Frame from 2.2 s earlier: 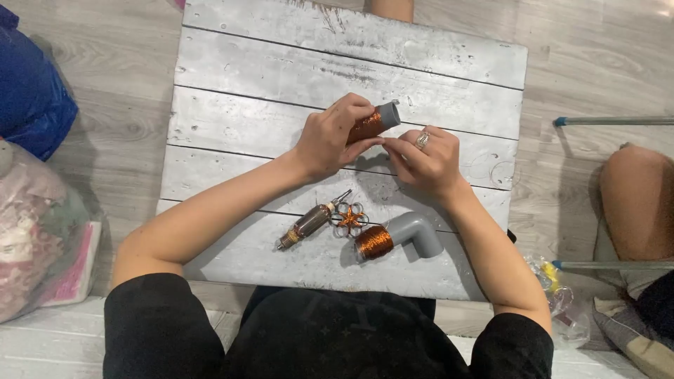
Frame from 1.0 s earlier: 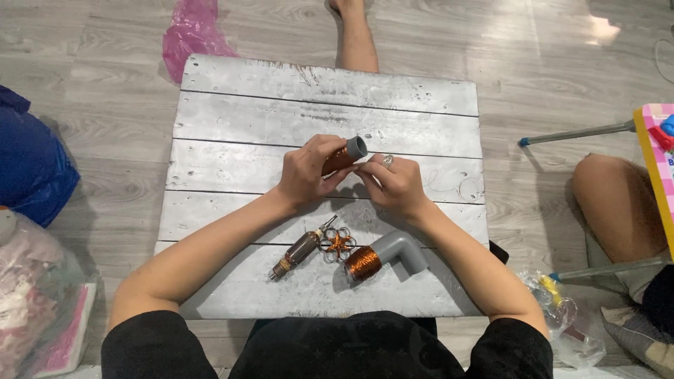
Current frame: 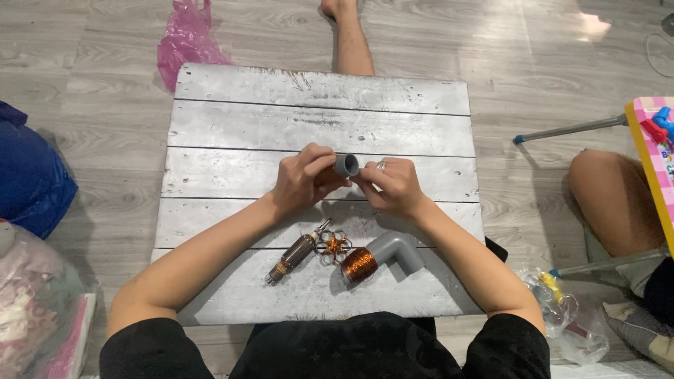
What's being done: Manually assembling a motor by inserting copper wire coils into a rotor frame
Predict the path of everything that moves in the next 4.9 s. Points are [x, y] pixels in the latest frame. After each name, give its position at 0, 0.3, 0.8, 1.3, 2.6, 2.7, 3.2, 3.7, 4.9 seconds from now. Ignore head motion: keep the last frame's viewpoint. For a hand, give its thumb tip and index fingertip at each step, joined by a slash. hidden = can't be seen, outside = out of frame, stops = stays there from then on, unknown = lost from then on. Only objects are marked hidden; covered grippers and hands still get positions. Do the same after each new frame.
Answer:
straight grey pipe wound with copper wire: [334, 168] [334, 160] [349, 196] [333, 177] [341, 197] [331, 180] [324, 146] [343, 191] [343, 195]
left hand: [349, 179]/[336, 159] [350, 171]/[338, 144] [355, 198]/[352, 188] [346, 181]/[339, 162] [344, 202]/[337, 197] [341, 188]/[327, 180] [343, 156]/[329, 137] [346, 199]/[348, 189] [348, 201]/[351, 187]
right hand: [355, 172]/[358, 179] [363, 175]/[361, 181] [360, 188]/[364, 192] [356, 169]/[351, 172] [354, 179]/[356, 180] [356, 172]/[356, 171] [353, 183]/[350, 190] [359, 171]/[358, 171] [357, 177]/[361, 177]

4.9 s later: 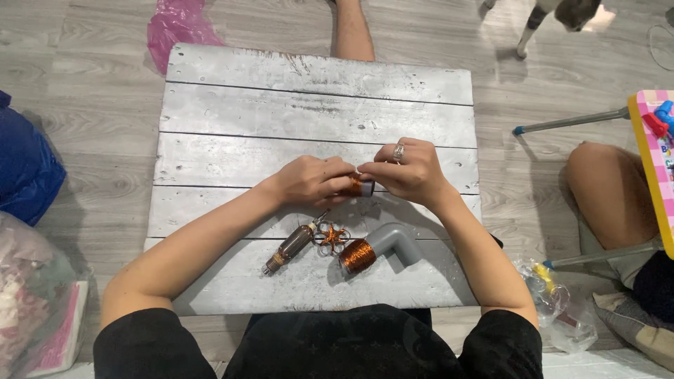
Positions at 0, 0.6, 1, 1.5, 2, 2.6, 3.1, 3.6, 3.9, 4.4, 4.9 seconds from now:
straight grey pipe wound with copper wire: [345, 187] [338, 155] [343, 181] [338, 165] [333, 148] [305, 121] [268, 100] [268, 100] [268, 99] [268, 99] [259, 90]
left hand: [351, 193]/[355, 179] [347, 163]/[348, 146] [352, 187]/[356, 170] [351, 173]/[352, 147] [349, 155]/[347, 127] [318, 126]/[313, 104] [286, 105]/[278, 78] [283, 103]/[277, 71] [283, 103]/[278, 70] [288, 106]/[276, 65] [324, 240]/[306, 182]
right hand: [362, 170]/[366, 170] [364, 164]/[357, 166] [365, 165]/[358, 168] [367, 156]/[357, 155] [356, 152]/[359, 154] [357, 157]/[359, 157] [355, 158]/[354, 159] [354, 160]/[353, 159] [354, 159]/[354, 159] [355, 159]/[353, 160] [433, 327]/[436, 350]

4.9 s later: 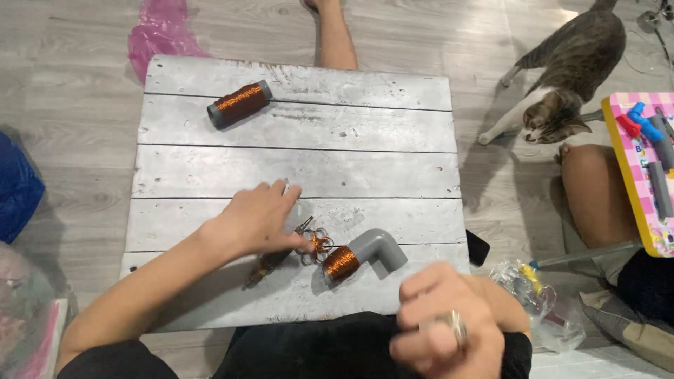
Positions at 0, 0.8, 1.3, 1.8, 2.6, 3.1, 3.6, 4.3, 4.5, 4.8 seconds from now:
grey elbow pipe wound with copper wire: [361, 253] [361, 253] [367, 257] [374, 210] [383, 163] [377, 197] stops
flower-shaped metal ring frame with copper windings: [315, 245] [315, 245] [315, 245] [314, 217] [296, 170] [319, 164] [329, 142] [327, 137] [333, 143] [339, 146]
motor armature with metal shaft: [275, 256] [296, 234] [287, 199] [280, 194] hidden hidden hidden [260, 195] hidden hidden
left hand: [310, 251]/[291, 195] [285, 253]/[305, 211] [291, 218]/[314, 181] [321, 237]/[315, 208] [305, 181]/[305, 161] [323, 175]/[323, 145] [329, 148]/[328, 123] [330, 144]/[322, 119] [336, 151]/[332, 123] [342, 153]/[344, 126]
right hand: [409, 335]/[414, 358] [406, 353]/[465, 359] [370, 274]/[343, 251] [360, 223]/[354, 193] [371, 172]/[374, 140] [350, 182]/[358, 133] [363, 147]/[359, 145] [352, 165]/[350, 164] [353, 164]/[352, 164] [354, 159]/[352, 165]

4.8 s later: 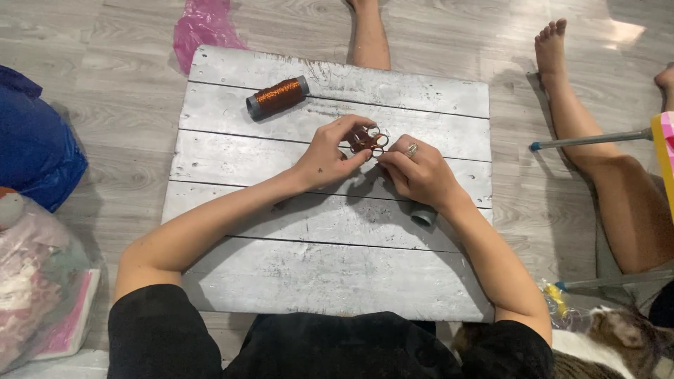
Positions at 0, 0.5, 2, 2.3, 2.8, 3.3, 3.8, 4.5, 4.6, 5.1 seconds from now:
flower-shaped metal ring frame with copper windings: [369, 142] [378, 147] [376, 152] [372, 144] [360, 128] [357, 123] [376, 146] [374, 153] [371, 144] [353, 115]
left hand: [371, 150]/[375, 123] [375, 156]/[380, 121] [372, 158]/[391, 136] [371, 152]/[380, 131] [364, 136]/[351, 113] [360, 130]/[348, 107] [376, 151]/[391, 125] [374, 160]/[372, 134] [370, 152]/[364, 126] [354, 126]/[339, 103]
right hand: [383, 156]/[381, 161] [394, 148]/[387, 148] [396, 140]/[393, 142] [395, 143]/[386, 144] [375, 151]/[371, 152] [375, 168]/[370, 167] [408, 141]/[395, 147] [394, 142]/[382, 142] [391, 145]/[382, 149] [375, 162]/[372, 162]

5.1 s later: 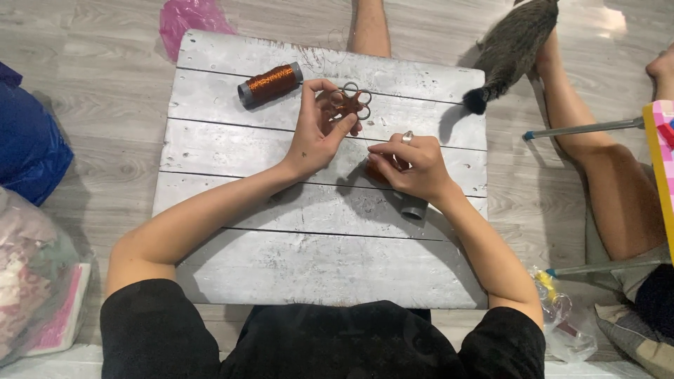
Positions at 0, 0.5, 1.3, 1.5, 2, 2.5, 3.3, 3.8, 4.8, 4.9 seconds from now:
flower-shaped metal ring frame with copper windings: [351, 103] [356, 111] [357, 113] [366, 121] [295, 77] [285, 48] [301, 51] [341, 91] [356, 103] [354, 103]
left hand: [351, 114]/[336, 90] [354, 120]/[347, 93] [356, 122]/[357, 96] [363, 126]/[375, 98] [303, 91]/[289, 62] [294, 62]/[277, 36] [308, 65]/[294, 35] [338, 99]/[343, 76] [357, 113]/[354, 96] [355, 114]/[352, 97]
right hand: [373, 151]/[370, 151] [383, 140]/[381, 143] [392, 166]/[385, 161] [403, 150]/[397, 145] [396, 147]/[394, 125] [376, 149]/[373, 139] [381, 158]/[379, 156] [390, 185]/[387, 187] [357, 168]/[347, 160] [361, 167]/[341, 155]

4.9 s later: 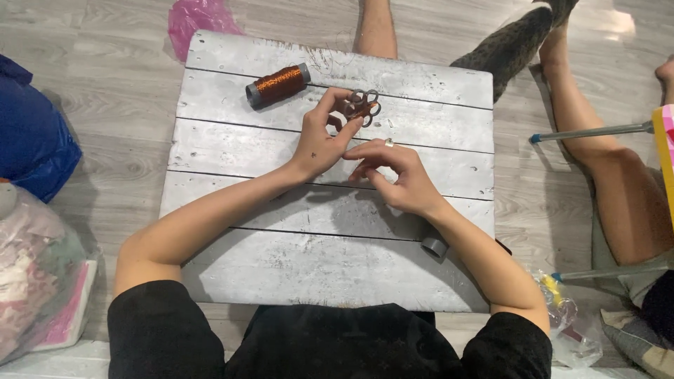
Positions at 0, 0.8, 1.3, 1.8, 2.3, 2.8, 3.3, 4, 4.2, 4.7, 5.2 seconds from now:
flower-shaped metal ring frame with copper windings: [361, 107] [373, 134] [380, 137] [362, 106] [366, 107] [352, 96] [363, 112] [367, 109] [369, 112] [366, 123] [371, 117]
left hand: [361, 118]/[359, 101] [370, 137]/[384, 119] [374, 146]/[389, 122] [363, 117]/[357, 97] [370, 119]/[359, 99] [356, 107]/[349, 90] [370, 121]/[359, 103] [369, 120]/[370, 94] [367, 117]/[378, 94] [355, 114]/[380, 115] [362, 122]/[373, 104]
right hand: [367, 171]/[347, 159] [407, 128]/[405, 122] [393, 129]/[394, 116] [371, 143]/[366, 131] [367, 150]/[361, 143] [403, 168]/[395, 182] [375, 148]/[370, 121] [382, 145]/[373, 147] [400, 131]/[388, 131] [410, 119]/[398, 117] [381, 132]/[371, 134]

